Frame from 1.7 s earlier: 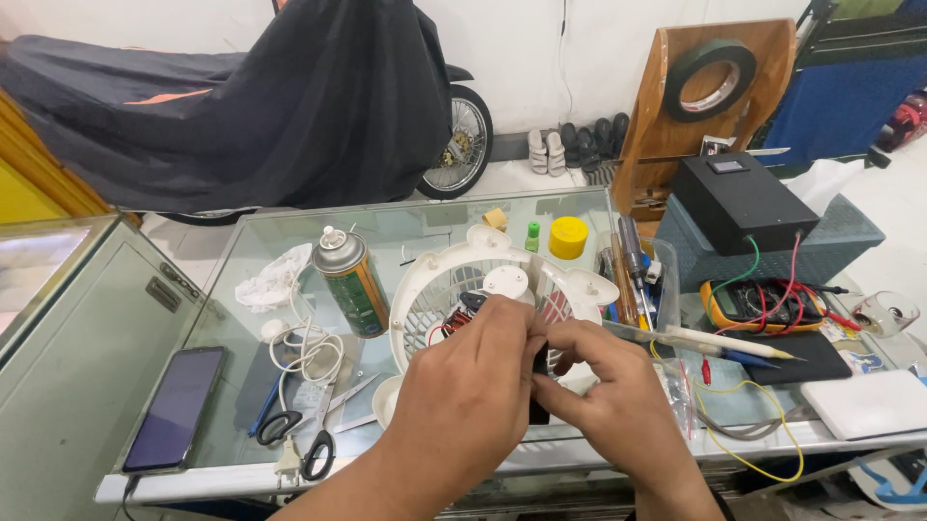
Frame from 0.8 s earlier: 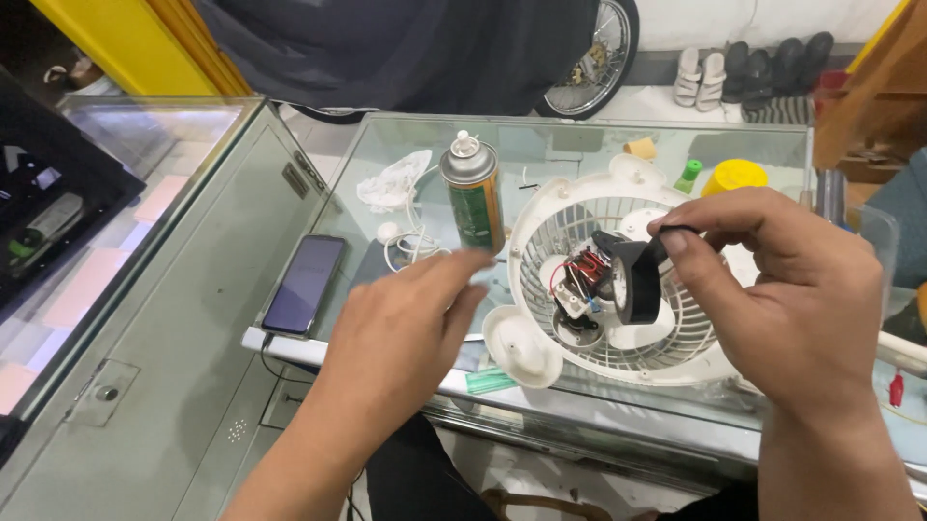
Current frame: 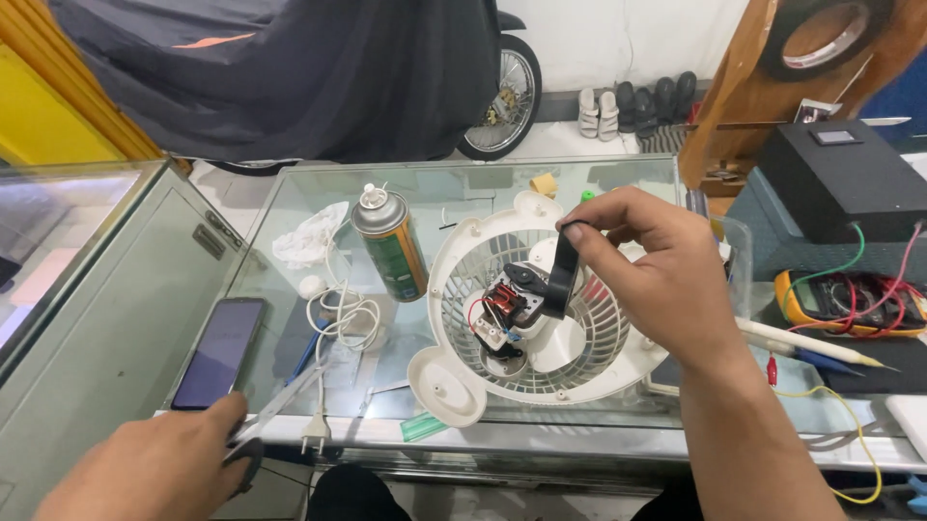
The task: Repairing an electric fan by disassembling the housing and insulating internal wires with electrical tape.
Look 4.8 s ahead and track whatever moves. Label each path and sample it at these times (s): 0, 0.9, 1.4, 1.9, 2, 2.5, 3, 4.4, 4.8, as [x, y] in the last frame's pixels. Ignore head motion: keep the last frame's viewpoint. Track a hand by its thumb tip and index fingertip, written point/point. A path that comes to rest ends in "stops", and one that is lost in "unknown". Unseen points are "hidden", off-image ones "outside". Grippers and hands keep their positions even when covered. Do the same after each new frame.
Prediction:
black electrical tape roll: [558, 287] [540, 309] [545, 301] [565, 361] [565, 361] [565, 361] [565, 361] [361, 374] [357, 373]
black-handled scissors: [261, 426] [474, 313] [477, 299] [472, 316] [410, 331] [336, 399] [323, 402] stops
strip of black tape: hidden hidden hidden [594, 272] [616, 313] [608, 358] [607, 347] [627, 437] [528, 302]
left hand: [234, 468]/[229, 442] [442, 342]/[469, 285] [443, 313]/[462, 290] [439, 354]/[434, 316] [384, 387]/[373, 338] [305, 428]/[305, 412] [378, 383]/[378, 383] [341, 409]/[354, 380] [523, 327]/[521, 283]
right hand: [576, 229]/[572, 230] [544, 240]/[547, 247] [539, 241]/[531, 246] [626, 264]/[620, 254] [647, 296]/[639, 285] [637, 347]/[635, 338] [627, 334]/[626, 320] [659, 433]/[689, 372] [559, 296]/[558, 284]

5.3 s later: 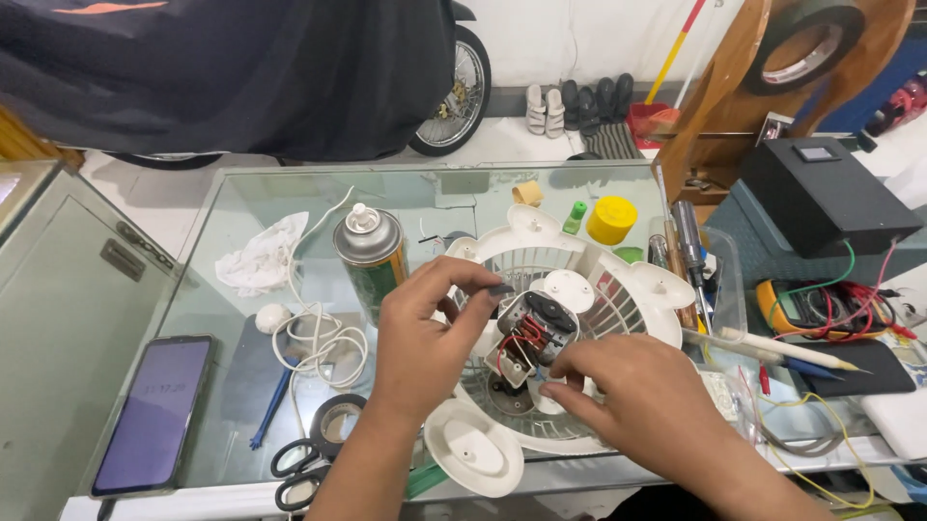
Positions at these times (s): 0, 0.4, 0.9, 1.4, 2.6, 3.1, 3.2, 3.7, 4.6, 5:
strip of black tape: [501, 292] [498, 318] [539, 345] [534, 343] [531, 332] [524, 348] [524, 349] [526, 351] hidden hidden
left hand: [491, 292]/[499, 288] [484, 313]/[493, 307] [514, 336]/[521, 330] [512, 332]/[520, 326] [508, 327]/[516, 323] [518, 364]/[521, 337] [518, 367]/[520, 337] [521, 366]/[516, 339] [514, 373]/[526, 361] [514, 366]/[533, 360]
right hand: [547, 391]/[562, 379] [554, 379]/[552, 380] [565, 371]/[572, 376] [568, 380]/[555, 369] [578, 369]/[558, 364] [566, 383]/[562, 379] [565, 382]/[561, 379] [561, 384]/[549, 379] [561, 373]/[562, 362] [575, 355]/[557, 350]

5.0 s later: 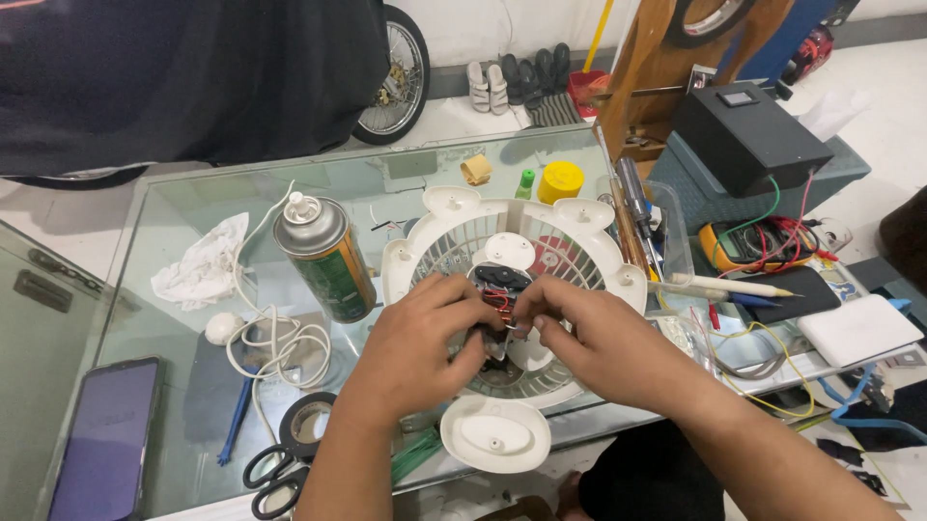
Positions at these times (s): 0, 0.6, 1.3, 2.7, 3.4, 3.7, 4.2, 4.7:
strip of black tape: hidden hidden [548, 333] [517, 372] [520, 371] [522, 362] [536, 353] [545, 350]
white electric fan with exposed motor: [507, 307] [510, 309] [524, 315] [530, 315] [528, 315] [531, 314] [524, 308] [520, 304]
left hand: [479, 339]/[497, 330] [479, 337]/[497, 327] [542, 346]/[541, 337] [516, 335]/[510, 363] [516, 339]/[505, 356] [504, 343]/[504, 327] [507, 329]/[522, 312] [524, 327]/[524, 316]
right hand: [538, 319]/[520, 317] [523, 339]/[507, 315] [544, 347]/[524, 294] [546, 350]/[514, 300] [535, 354]/[504, 297] [545, 341]/[511, 283] [558, 332]/[525, 275] [565, 332]/[524, 281]

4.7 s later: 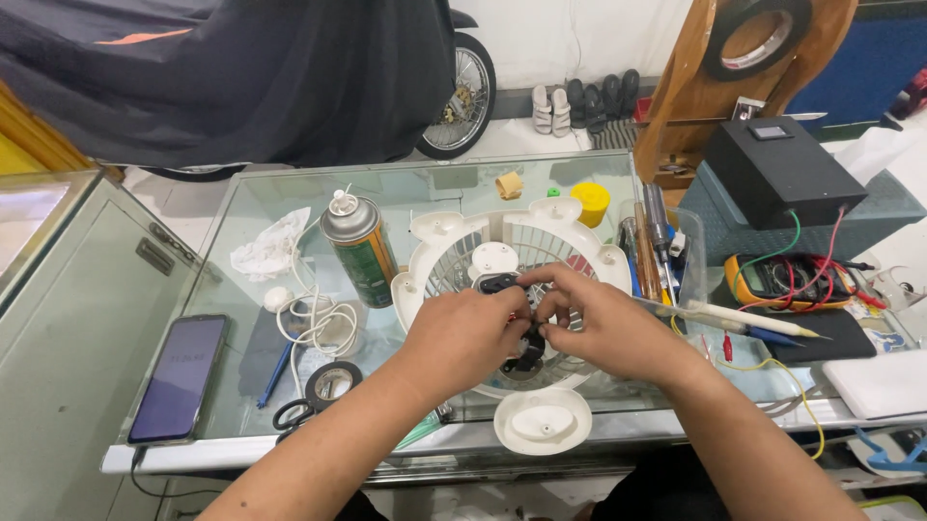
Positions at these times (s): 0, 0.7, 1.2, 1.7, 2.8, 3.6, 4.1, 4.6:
left hand: [515, 325]/[520, 316] [515, 324]/[516, 316] [529, 324]/[532, 317] [526, 330]/[526, 323] [517, 330]/[528, 315] [508, 336]/[513, 326] [505, 340]/[515, 337] [503, 348]/[523, 332]
right hand: [549, 332]/[520, 283] [549, 335]/[521, 282] [551, 326]/[526, 271] [556, 338]/[530, 276] [542, 336]/[526, 308] [535, 334]/[540, 331] [539, 333]/[539, 327] [557, 326]/[535, 320]

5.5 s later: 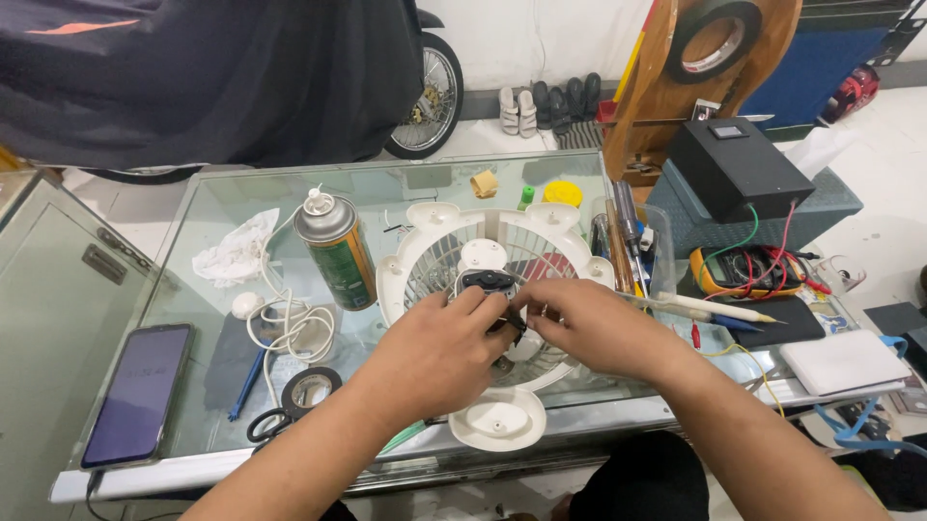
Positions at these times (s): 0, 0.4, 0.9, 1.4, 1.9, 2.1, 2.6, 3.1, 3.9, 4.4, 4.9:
strip of black tape: [516, 323] [511, 330] [511, 321] [511, 316] [514, 309] [517, 316] [519, 318] [512, 314] [515, 323] [509, 340] [507, 344]
left hand: [476, 355]/[499, 333] [471, 352]/[497, 342] [467, 351]/[498, 340] [479, 345]/[495, 339] [495, 319]/[499, 295] [498, 323]/[504, 308] [503, 325]/[508, 318] [499, 323]/[497, 317] [501, 319]/[500, 316] [497, 320]/[495, 319] [482, 335]/[491, 324]
right hand: [536, 321]/[514, 307] [529, 334]/[524, 334] [547, 312]/[527, 305] [529, 317]/[516, 304] [526, 310]/[523, 291] [532, 314]/[530, 300] [534, 334]/[516, 307] [525, 332]/[506, 305] [548, 326]/[522, 320] [517, 329]/[508, 332] [519, 337]/[515, 336]

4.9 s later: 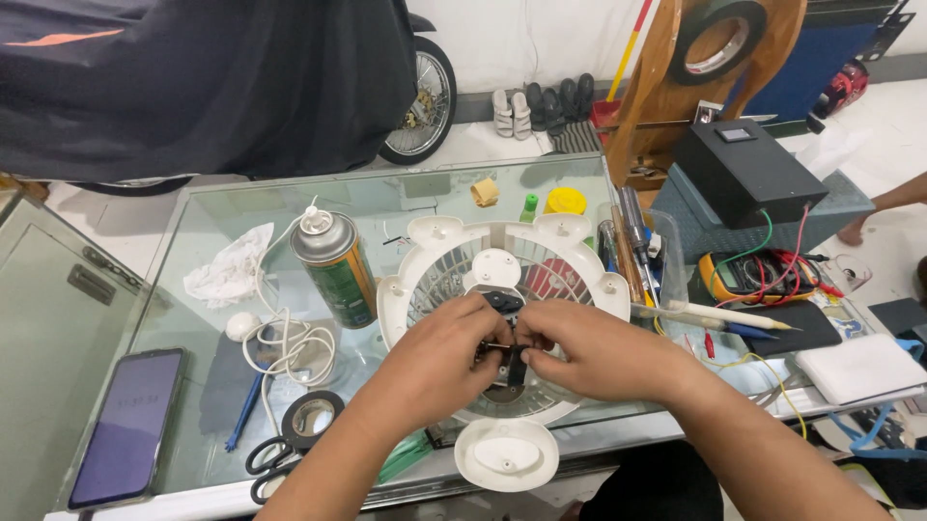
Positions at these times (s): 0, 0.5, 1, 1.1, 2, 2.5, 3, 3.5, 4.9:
left hand: [492, 356]/[500, 344] [496, 347]/[500, 344] [499, 346]/[502, 346] [500, 346]/[503, 348] [502, 353]/[507, 349] [509, 360]/[510, 348] [515, 354]/[504, 341] [511, 353]/[501, 342] [519, 338]/[524, 333]

